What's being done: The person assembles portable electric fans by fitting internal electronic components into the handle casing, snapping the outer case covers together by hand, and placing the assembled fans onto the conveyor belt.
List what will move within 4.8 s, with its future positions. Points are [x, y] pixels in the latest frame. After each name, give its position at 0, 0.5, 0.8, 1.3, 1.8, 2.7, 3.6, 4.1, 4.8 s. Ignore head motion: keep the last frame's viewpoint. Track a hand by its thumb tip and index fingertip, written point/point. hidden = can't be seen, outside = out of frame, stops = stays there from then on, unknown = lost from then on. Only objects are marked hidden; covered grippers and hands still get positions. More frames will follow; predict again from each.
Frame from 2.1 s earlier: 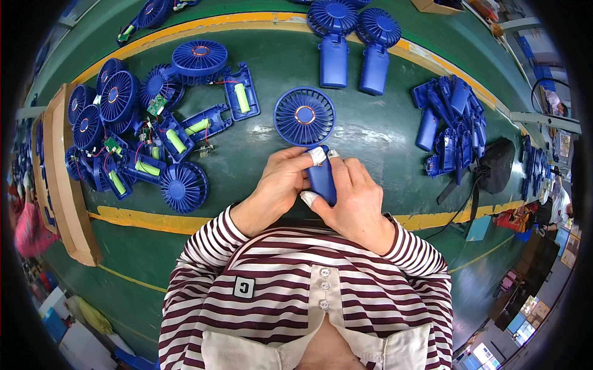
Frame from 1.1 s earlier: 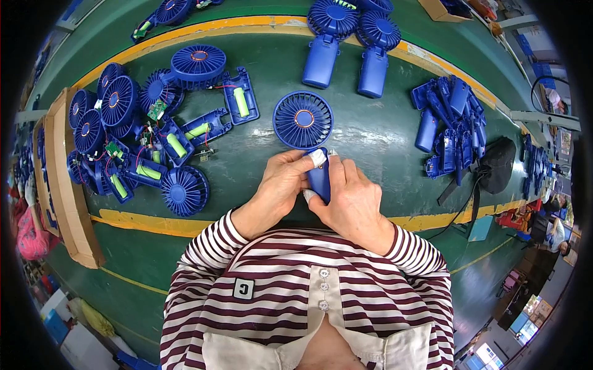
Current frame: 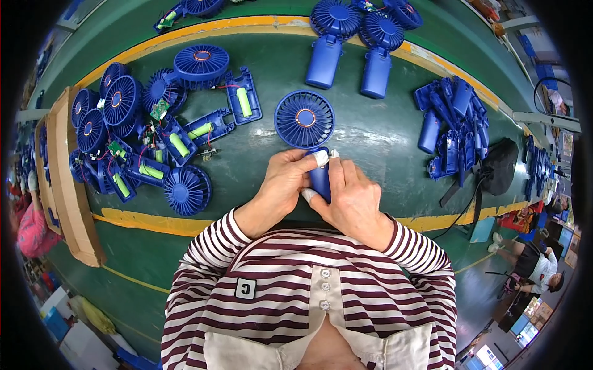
assembled blue handheld fan: [310, 143] [308, 139] [314, 140] [314, 142] [318, 136] [522, 53] [535, 69] stops
blue fan head wired to open handle casing: [200, 6] [200, 6] [200, 6] [200, 6] [200, 6] [200, 6] outside outside outside
blue fan head wired to open handle casing: [401, 13] [401, 13] [401, 13] [401, 13] [401, 13] [401, 13] [468, 46] [470, 47] [503, 46]
left hand: [320, 154]/[325, 153] [317, 162]/[327, 147] [321, 161]/[328, 145] [326, 171]/[332, 153] [318, 168]/[325, 144] [321, 175]/[330, 158] [271, 8]/outside outside outside
right hand: [315, 191]/[333, 161] [315, 190]/[318, 181] [315, 186]/[316, 177] [317, 183]/[319, 168] [318, 187]/[318, 172] [475, 53]/[484, 57] [442, 37]/[455, 41] [448, 38]/[458, 45] [489, 38]/[480, 36]

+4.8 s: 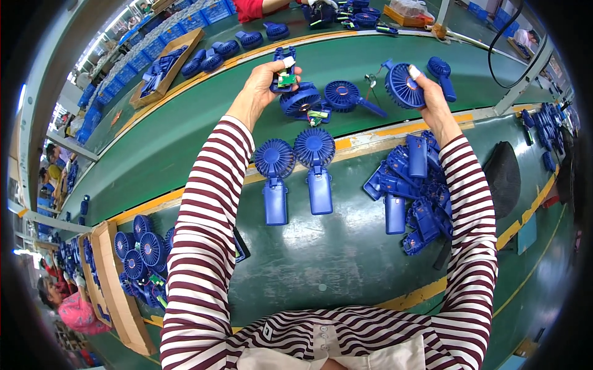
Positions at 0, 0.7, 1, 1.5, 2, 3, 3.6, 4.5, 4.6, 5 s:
blue fan head wired to open handle casing: [296, 94] [187, 174] [117, 201] [142, 244] hidden hidden hidden hidden hidden [140, 307]
blue fan head wired to open handle casing: [403, 86] [279, 135] [140, 239] [199, 269] [193, 281] stops
blue fan head wired to open handle casing: [340, 97] [340, 97] [340, 97] [340, 97] [383, 90] [384, 71] [297, 245] [339, 227] [341, 227] [338, 217]
left hand: [284, 61]/[293, 63] [158, 111]/[172, 106] [72, 194]/[78, 181] [120, 247]/[112, 239] [115, 254]/[116, 254] [124, 215]/[113, 184] outside [290, 306]/[295, 278] [293, 301]/[297, 272] [309, 288]/[304, 276]
right hand: [410, 69]/[404, 74] [293, 109]/[281, 111] [140, 231]/[138, 217] [201, 272]/[201, 250] [351, 95]/[363, 88] [387, 75]/[420, 58] [296, 249]/[313, 215] [338, 232]/[355, 200] [340, 233]/[356, 200] [338, 228]/[349, 191]

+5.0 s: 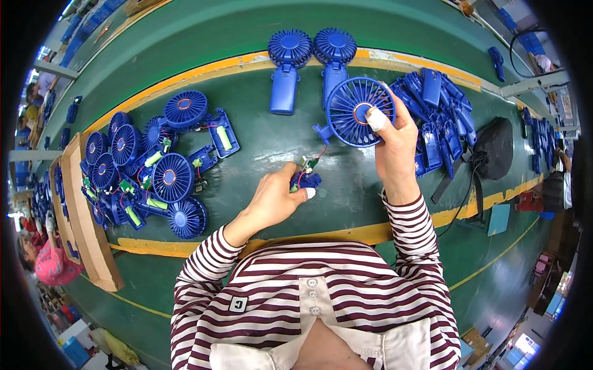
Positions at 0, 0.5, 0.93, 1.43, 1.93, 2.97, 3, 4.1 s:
blue fan head wired to open handle casing: [357, 114] [323, 143] [329, 131] [409, 167] [371, 176] [317, 155] [323, 151] [399, 163]
left hand: [309, 194]/[304, 180] [291, 171]/[298, 166] [295, 193]/[303, 171] [291, 168]/[294, 166] [285, 167]/[287, 163] [288, 170]/[293, 173] [285, 168]/[291, 172] [268, 153]/[277, 151]
right hand: [367, 114]/[377, 86] [354, 132]/[350, 106] [311, 133]/[313, 108] [301, 133]/[301, 103] [369, 237]/[349, 142] [450, 321]/[425, 299] [452, 313]/[427, 291] [276, 179]/[279, 170]

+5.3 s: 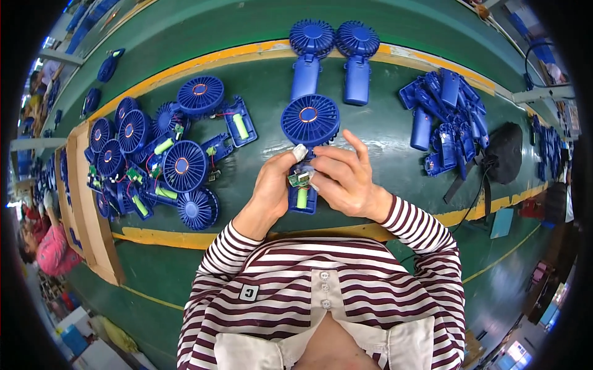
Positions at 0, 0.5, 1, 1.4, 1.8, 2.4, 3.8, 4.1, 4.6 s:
blue fan head wired to open handle casing: [308, 135] [300, 129] [276, 143] [281, 146] [282, 146] [282, 146] [284, 147] stops
left hand: [296, 151]/[309, 150] [297, 152]/[309, 145] [274, 159]/[287, 157] [270, 157]/[290, 153] [276, 158]/[299, 158] [276, 157]/[297, 163] [281, 161]/[293, 166] [295, 177]/[303, 172] [292, 193]/[301, 168]
right hand: [320, 184]/[319, 177] [318, 176]/[317, 171] [303, 180]/[296, 173] [312, 165]/[302, 161] [317, 164]/[305, 159] [313, 166]/[304, 161] [312, 183]/[305, 171] [313, 191]/[312, 180] [309, 194]/[310, 184]

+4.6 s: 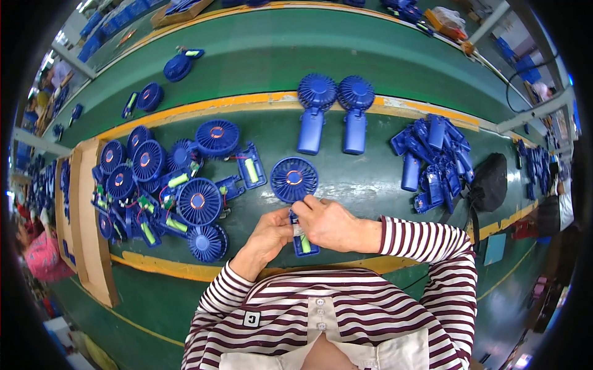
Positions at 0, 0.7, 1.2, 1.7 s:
blue fan head wired to open handle casing: [296, 191] [284, 186] stops
left hand: [298, 231]/[306, 209] [284, 218]/[288, 206] [284, 218]/[291, 209] [284, 220]/[295, 206]
right hand: [314, 232]/[315, 222] [290, 233]/[291, 226] [290, 229]/[293, 220] [298, 224]/[301, 214]

